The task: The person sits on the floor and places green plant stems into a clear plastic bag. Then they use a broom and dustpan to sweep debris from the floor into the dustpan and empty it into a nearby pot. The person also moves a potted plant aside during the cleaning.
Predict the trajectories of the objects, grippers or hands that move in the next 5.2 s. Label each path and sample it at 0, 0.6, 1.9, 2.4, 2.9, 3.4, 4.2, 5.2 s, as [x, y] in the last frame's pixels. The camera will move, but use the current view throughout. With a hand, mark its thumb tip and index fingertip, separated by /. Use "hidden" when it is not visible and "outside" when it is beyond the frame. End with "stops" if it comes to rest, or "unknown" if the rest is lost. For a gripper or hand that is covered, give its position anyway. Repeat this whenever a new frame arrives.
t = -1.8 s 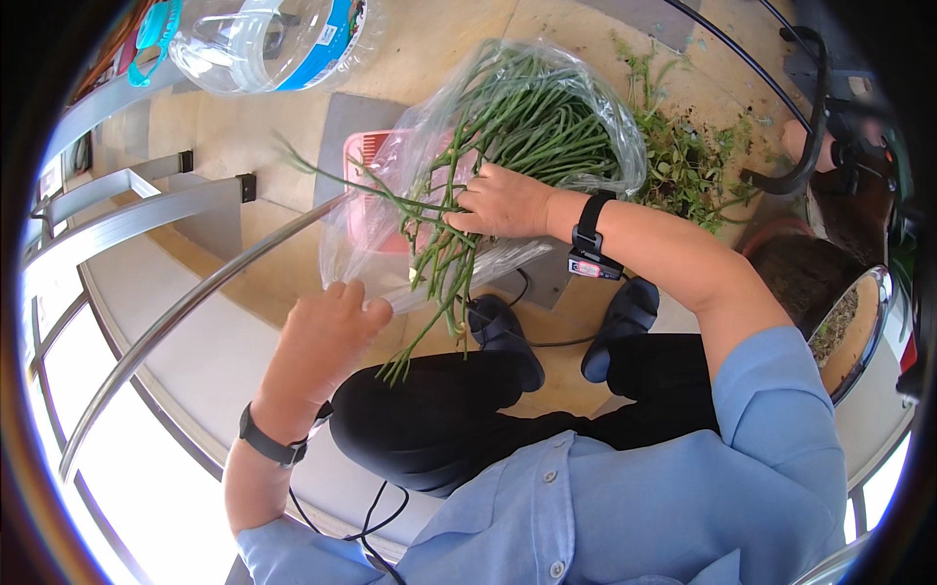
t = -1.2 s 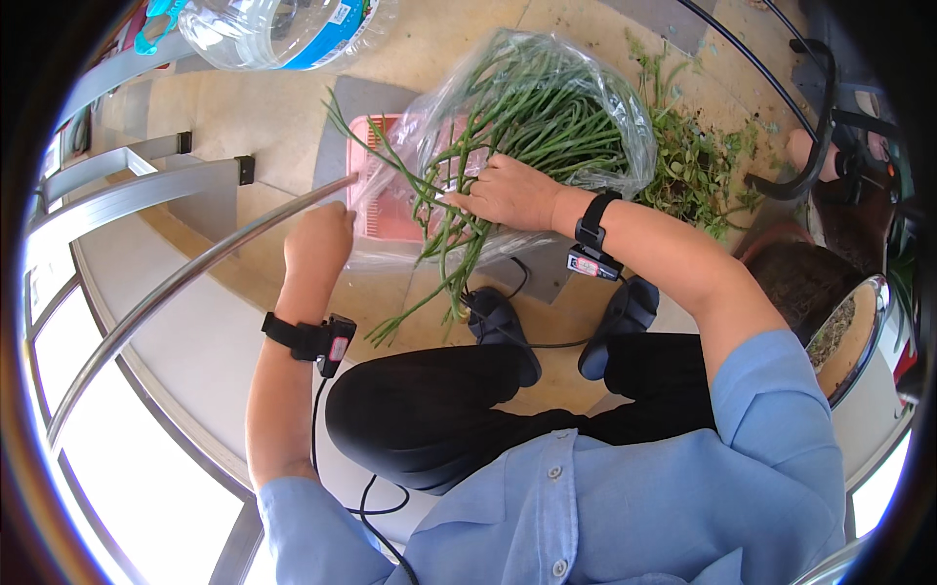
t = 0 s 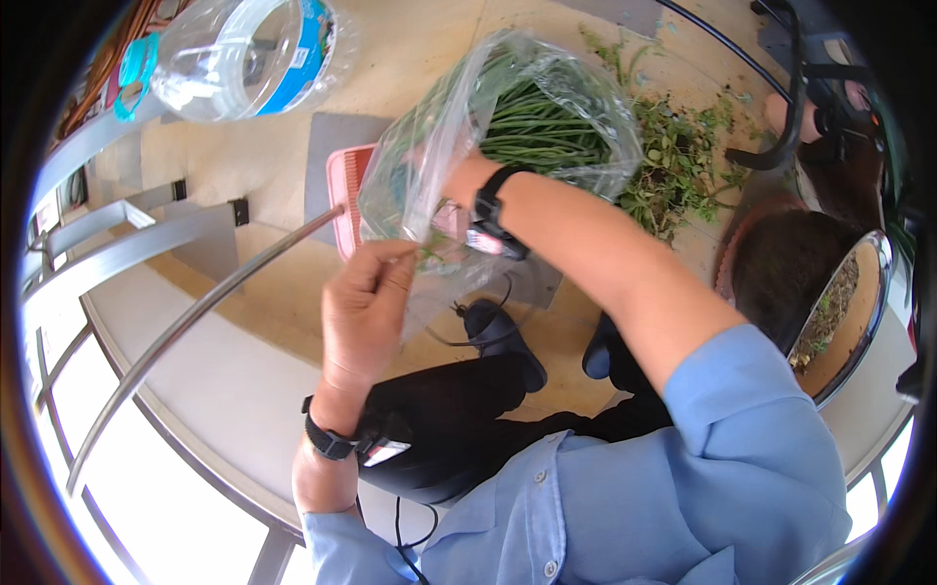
clear plastic bag: [490, 161] [493, 152] [500, 163] [488, 141] [493, 141] [455, 146] [445, 148] [449, 142]
bunch of long green stems: [410, 190] [411, 184] [413, 195] [384, 186] [399, 157] hidden hidden hidden
thick brown stalk: hidden hidden hidden hidden hidden [546, 206] [546, 206] [461, 286]
left hand: [397, 255]/[403, 244] [313, 216]/[320, 206] [288, 254]/[286, 247] [285, 243]/[283, 241] [261, 243]/[256, 241] [185, 255]/[176, 245] [206, 258]/[206, 249] [224, 244]/[225, 242]
right hand: [418, 161]/[415, 153] [459, 184]/[423, 168] [720, 106]/[723, 114] [383, 260]/[395, 243] [427, 207]/[433, 204] [691, 77]/[702, 62] [654, 170]/[669, 127] [534, 217]/[519, 204]

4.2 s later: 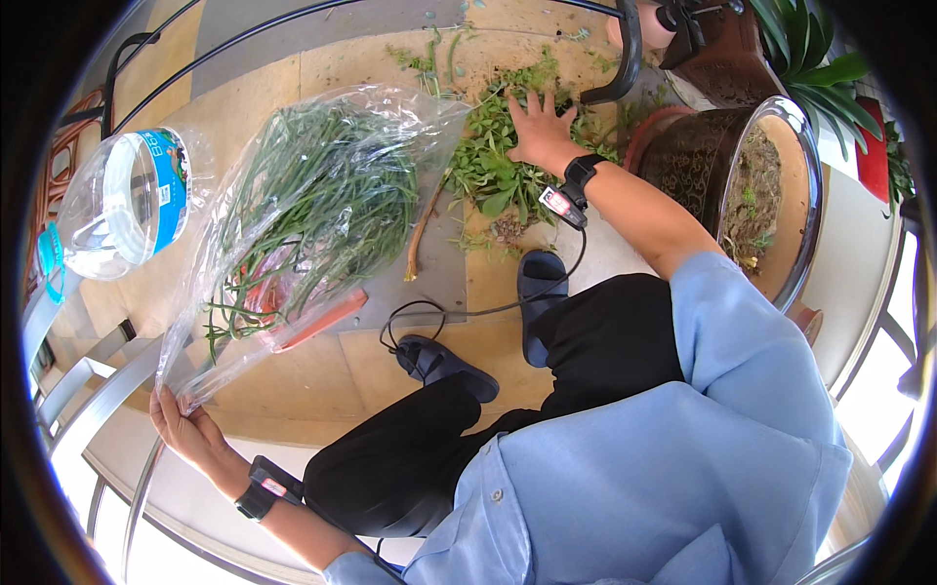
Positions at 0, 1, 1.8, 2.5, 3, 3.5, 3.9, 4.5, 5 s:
clear plastic bag: [310, 219] [298, 220] [267, 233] [270, 180] [280, 180] [277, 189] [278, 187] [264, 196] [242, 215]
pile of leafy plant clippings: [505, 154] [505, 154] [505, 154] [505, 154] [505, 154] [494, 153] [501, 164] [498, 147] outside
thick brown stalk: [422, 231] [339, 346] [325, 182] stops
left hand: [158, 391]/[156, 384] [163, 377]/[165, 374] [144, 397]/[144, 396] [152, 365]/[155, 361] [153, 362]/[156, 356] [153, 358]/[156, 351] [159, 363]/[162, 357] [168, 348]/[174, 341] [172, 331]/[180, 324]
right hand: [513, 149]/[512, 101] [373, 262]/[353, 258] [317, 92]/[296, 69] [409, 66]/[382, 42] [430, 107]/[423, 99] [476, 113]/[485, 74] [495, 186]/[466, 149] [555, 118]/[539, 93] outside

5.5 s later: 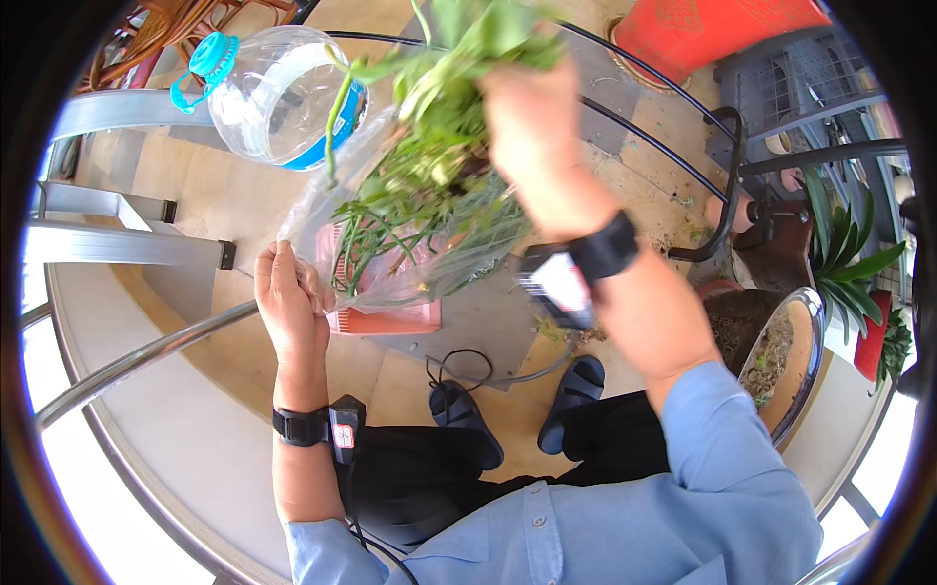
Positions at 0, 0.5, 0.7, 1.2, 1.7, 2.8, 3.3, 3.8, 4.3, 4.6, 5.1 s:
clear plastic bag: [410, 219] [425, 199] [463, 190] [453, 204] [469, 206] [469, 211] [471, 214] [498, 179] [472, 208] [516, 255] [434, 400]
pile of leafy plant clippings: [447, 110] [399, 243] [371, 247] stops
left hand: [282, 243]/[294, 249] [289, 244]/[294, 244] [302, 249]/[304, 247] [255, 274]/[264, 277] [264, 271]/[267, 270] [236, 259]/[243, 256] [250, 251]/[255, 251] [274, 270]/[270, 277] [212, 338]/[210, 337] [295, 362]/[291, 363] [307, 437]/[308, 438]
right hand: [475, 74]/[491, 27] [439, 234]/[434, 223] [396, 227]/[394, 216] [401, 190]/[414, 172] [397, 215]/[398, 204] [560, 362]/[549, 349] [617, 303]/[620, 304] [527, 133]/[550, 108] [666, 152]/[656, 134] [715, 200]/[704, 194] [672, 348]/[661, 333]

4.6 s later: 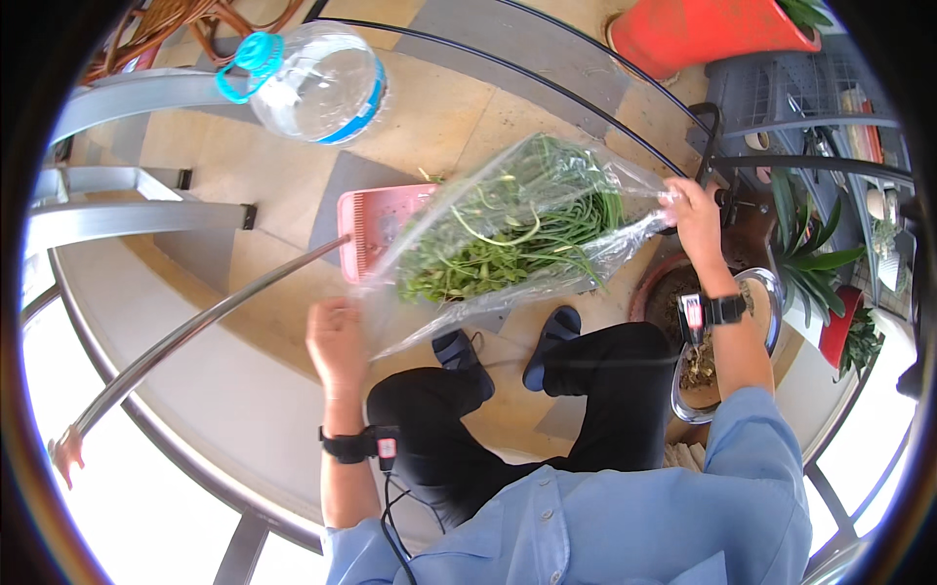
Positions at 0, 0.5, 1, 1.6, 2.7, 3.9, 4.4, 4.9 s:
clear plastic bag: [512, 234] [477, 307] [361, 390] [508, 276] [494, 248] [510, 277] stops
small bunch of green stem scraps: hidden [467, 183] [467, 183] [467, 183] [489, 169] hidden hidden hidden
pink long-handled dustpan: [384, 231] [384, 231] [384, 231] [384, 231] [384, 231] [384, 231] [370, 247] [303, 294]
left hand: [345, 302]/[342, 303] [344, 365]/[344, 367] [250, 419]/[251, 419] [405, 381]/[404, 387] [415, 328]/[415, 333] [377, 434]/[364, 418] [327, 480]/[322, 465] [333, 507]/[326, 491]
right hand: [671, 192]/[663, 185] [627, 301]/[619, 289] [521, 368]/[517, 365] [637, 238]/[632, 225] [506, 152]/[498, 147] [223, 377]/[193, 322] [175, 355]/[180, 336] unknown

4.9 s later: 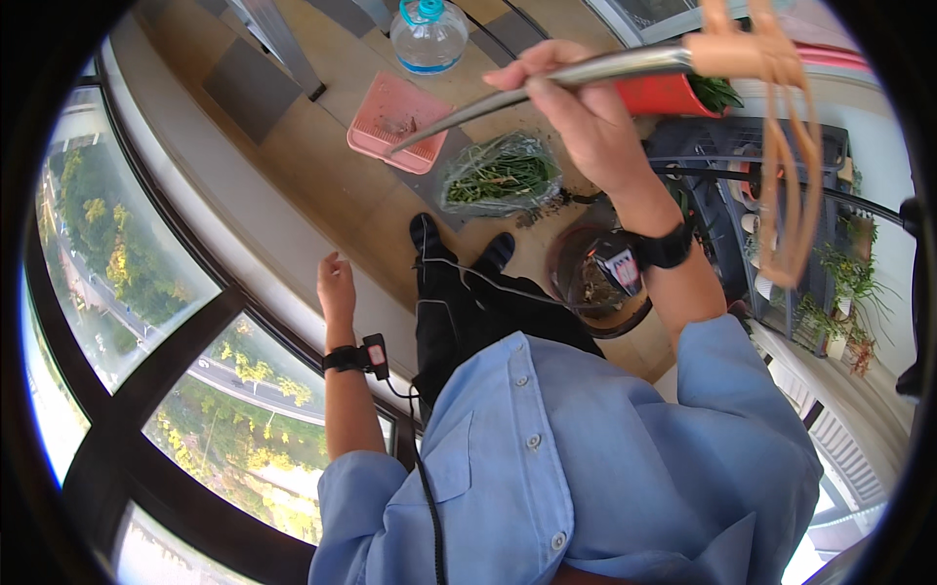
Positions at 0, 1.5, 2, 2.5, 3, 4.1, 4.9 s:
clear plastic bag: [501, 175] [501, 175] [501, 175] [501, 175] [492, 169] [474, 159] [380, 118]
pink long-handled dustpan: [400, 124] [527, 210] [523, 211] [531, 226] [552, 221] [576, 198] [563, 195]
left hand: [342, 262]/[336, 255] [333, 299]/[327, 290] [335, 287]/[331, 277] [356, 264]/[354, 256] [468, 225]/[442, 218] [476, 183]/[477, 184] [328, 119]/[327, 117]
right hand: [532, 89]/[521, 69] [520, 77]/[524, 90] [531, 73]/[531, 97] [588, 119]/[586, 132] [744, 246]/[724, 241] [786, 288]/[766, 287] [692, 215]/[687, 218]

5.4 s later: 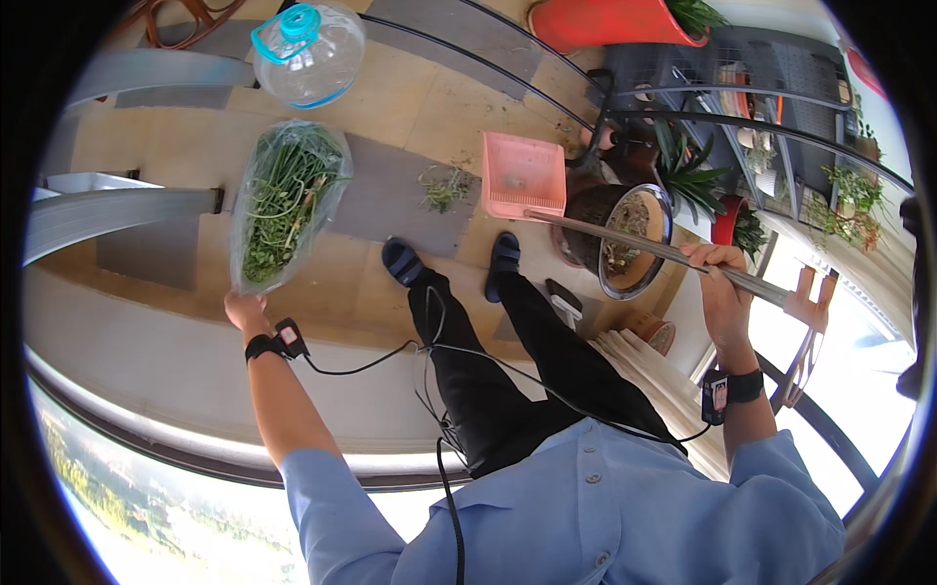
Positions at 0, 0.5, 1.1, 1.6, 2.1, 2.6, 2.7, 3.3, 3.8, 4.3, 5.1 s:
pink long-handled dustpan: [523, 177] [476, 176] [570, 225] [523, 218] [500, 209] [484, 201] [485, 201] [534, 222] [532, 219] [535, 215] [537, 170]
broom with metal handle: [564, 301] [564, 301] [564, 301] [566, 300] [558, 297] [582, 310] [597, 308] [592, 292] [541, 266] [548, 216] [427, 30]
left hand: [247, 293]/[240, 288] [309, 293]/[302, 269] [483, 270]/[416, 203] [404, 268]/[353, 232] [368, 245]/[339, 252] [370, 146]/[345, 137] [375, 142]/[351, 135] [462, 210]/[443, 192] [398, 225]/[363, 186] [371, 255]/[338, 190] [399, 326]/[371, 274]
right hand: [707, 270]/[709, 263] [555, 262]/[560, 234] [539, 297]/[529, 266] [595, 421]/[592, 419] [568, 460]/[567, 456] [586, 460]/[586, 465] [597, 450]/[596, 455] [574, 378]/[582, 368] [560, 395]/[554, 391] [568, 385]/[565, 375] [551, 201]/[543, 173]

